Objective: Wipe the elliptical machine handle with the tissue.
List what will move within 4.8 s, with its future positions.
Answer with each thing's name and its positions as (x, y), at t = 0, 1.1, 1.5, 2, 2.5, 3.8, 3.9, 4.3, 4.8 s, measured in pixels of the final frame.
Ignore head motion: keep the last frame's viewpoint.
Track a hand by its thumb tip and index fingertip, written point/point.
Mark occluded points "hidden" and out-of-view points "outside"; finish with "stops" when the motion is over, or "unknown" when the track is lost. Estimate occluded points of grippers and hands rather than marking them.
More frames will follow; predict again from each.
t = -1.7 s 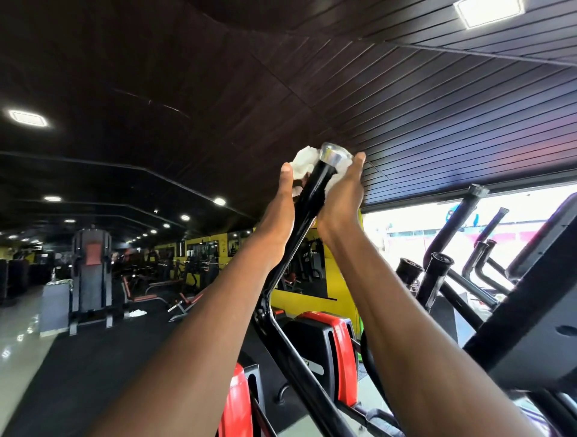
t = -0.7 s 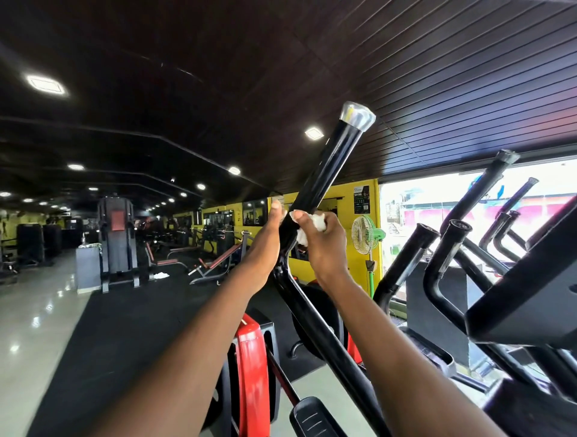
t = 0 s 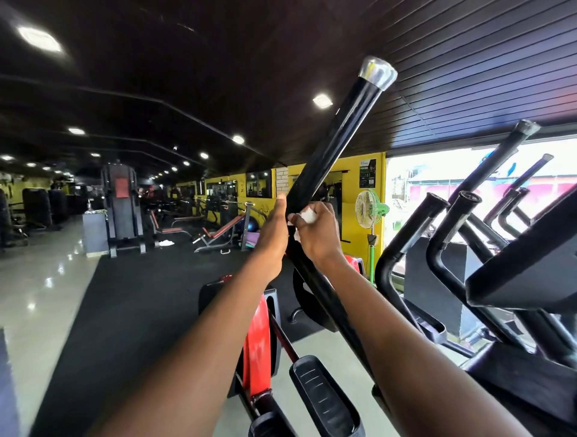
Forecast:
white tissue: (306, 219) (360, 339) (356, 361) (269, 343) (227, 308) (173, 253) (172, 253) (163, 249) (185, 239)
left hand: (281, 194)/(292, 206) (318, 283)/(344, 308) (316, 314)/(348, 340) (266, 345)/(265, 344) (224, 301)/(221, 299) (172, 251)/(170, 250) (169, 251)/(167, 250) (162, 248)/(161, 247) (182, 240)/(184, 236)
right hand: (292, 214)/(300, 211) (346, 333)/(365, 335) (352, 376)/(357, 350) (268, 333)/(278, 331) (223, 305)/(225, 303) (173, 251)/(173, 251) (171, 251)/(171, 251) (166, 246)/(166, 246) (187, 240)/(185, 236)

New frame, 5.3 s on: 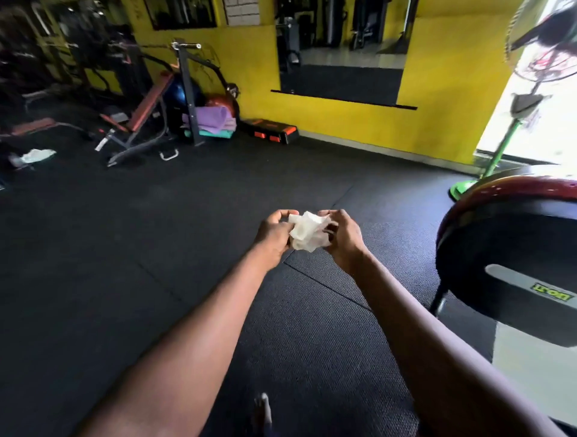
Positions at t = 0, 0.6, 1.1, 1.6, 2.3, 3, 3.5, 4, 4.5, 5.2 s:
white tissue: (309, 232) (502, 173) outside outside hidden hidden hidden hidden hidden hidden
left hand: (301, 225)/(304, 214) (496, 179)/(503, 170) outside outside unknown
right hand: (328, 213)/(321, 217) (500, 176)/(507, 170) outside outside unknown

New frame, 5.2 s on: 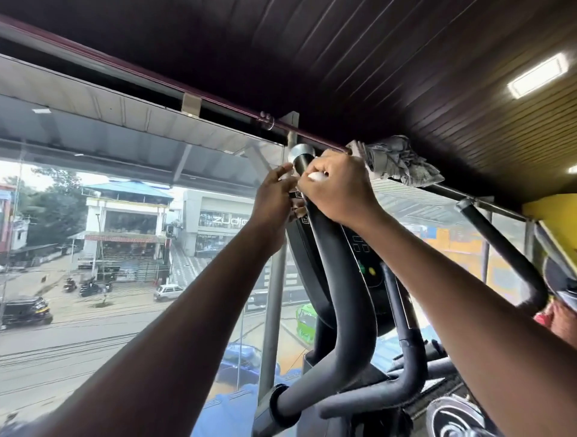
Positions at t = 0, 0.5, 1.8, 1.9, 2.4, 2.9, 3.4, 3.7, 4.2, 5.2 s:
white tissue: (315, 178) (319, 176) (328, 244) (330, 212) (344, 229) (362, 288) (373, 315) (371, 306) (363, 386) (338, 388)
left hand: (295, 179)/(299, 168) (308, 185)/(327, 195) (302, 192)/(331, 211) (311, 199)/(336, 213) (317, 215)/(338, 229) (316, 256)/(335, 268) (318, 288)/(348, 301) (321, 300)/(350, 317) (335, 314)/(383, 332) (339, 339)/(358, 338)
right hand: (305, 174)/(303, 176) (317, 178)/(311, 175) (319, 236)/(314, 232) (330, 209)/(322, 204) (344, 241)/(334, 236) (363, 284)/(350, 279) (374, 324)/(366, 311) (379, 300)/(365, 289) (359, 380)/(365, 384) (347, 370)/(342, 363)

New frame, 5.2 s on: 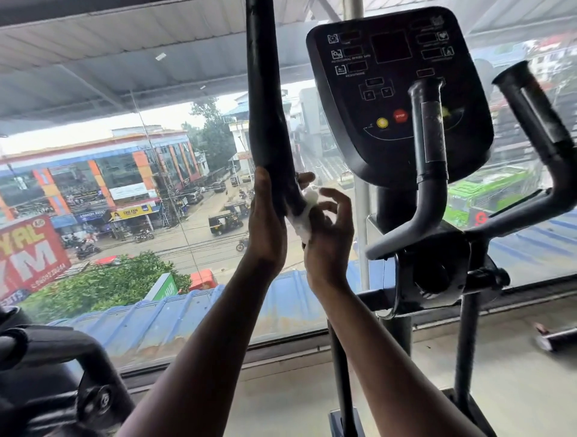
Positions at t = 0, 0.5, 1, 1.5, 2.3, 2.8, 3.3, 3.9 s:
white tissue: (304, 214) (301, 207) (308, 236) (317, 252) (322, 235) (312, 251) (301, 242) (300, 238)
left hand: (263, 166)/(307, 169) (261, 171)/(311, 176) (252, 175)/(306, 185) (263, 176)/(306, 187) (287, 201)/(308, 207) (306, 249)/(312, 250) (299, 244)/(299, 244) (293, 233)/(297, 229)
right hand: (312, 200)/(310, 195) (309, 198)/(301, 180) (309, 234)/(312, 214) (320, 251)/(318, 231) (326, 230)/(320, 241) (312, 253)/(304, 249) (314, 212)/(300, 223) (318, 218)/(298, 233)

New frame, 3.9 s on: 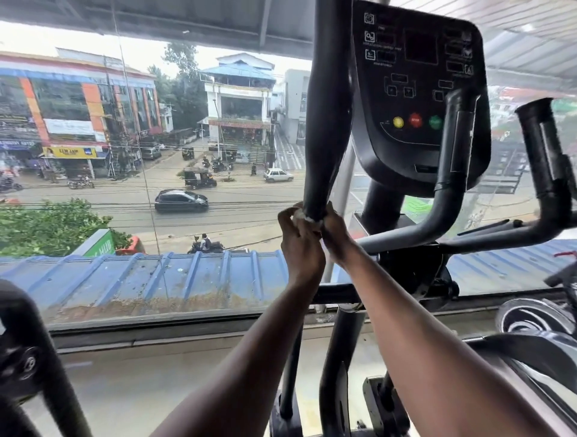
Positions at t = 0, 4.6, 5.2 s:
white tissue: (306, 220) (292, 85) (315, 95)
left hand: (299, 214)/(304, 210) (410, 129)/(315, 57) (204, 13)/outside
right hand: (322, 204)/(299, 214) (345, 136)/(335, 142) (322, 107)/(302, 97)

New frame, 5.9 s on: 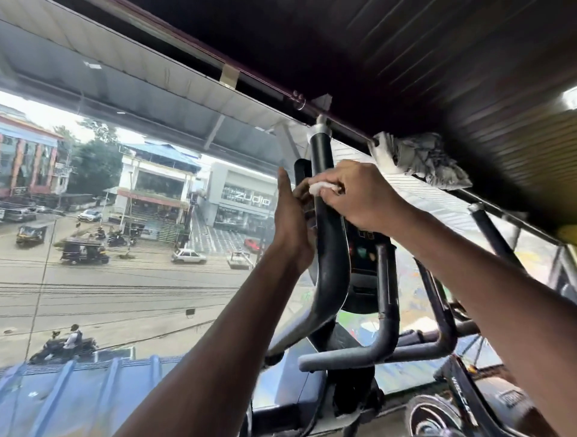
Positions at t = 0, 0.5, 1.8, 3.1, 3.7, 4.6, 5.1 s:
white tissue: (323, 188) (323, 181) (312, 133) (326, 258) (262, 312) (235, 285) (276, 288)
left hand: (283, 168)/(322, 181) (277, 151)/(314, 161) (276, 133)/(315, 144) (277, 228)/(321, 239) (250, 284)/(263, 296) (233, 283)/(233, 280) (284, 283)/(279, 284)
right hand: (318, 198)/(309, 189) (318, 185)/(310, 180) (320, 124)/(310, 121) (330, 266)/(316, 257) (261, 313)/(256, 304) (240, 281)/(237, 277) (277, 286)/(278, 277)

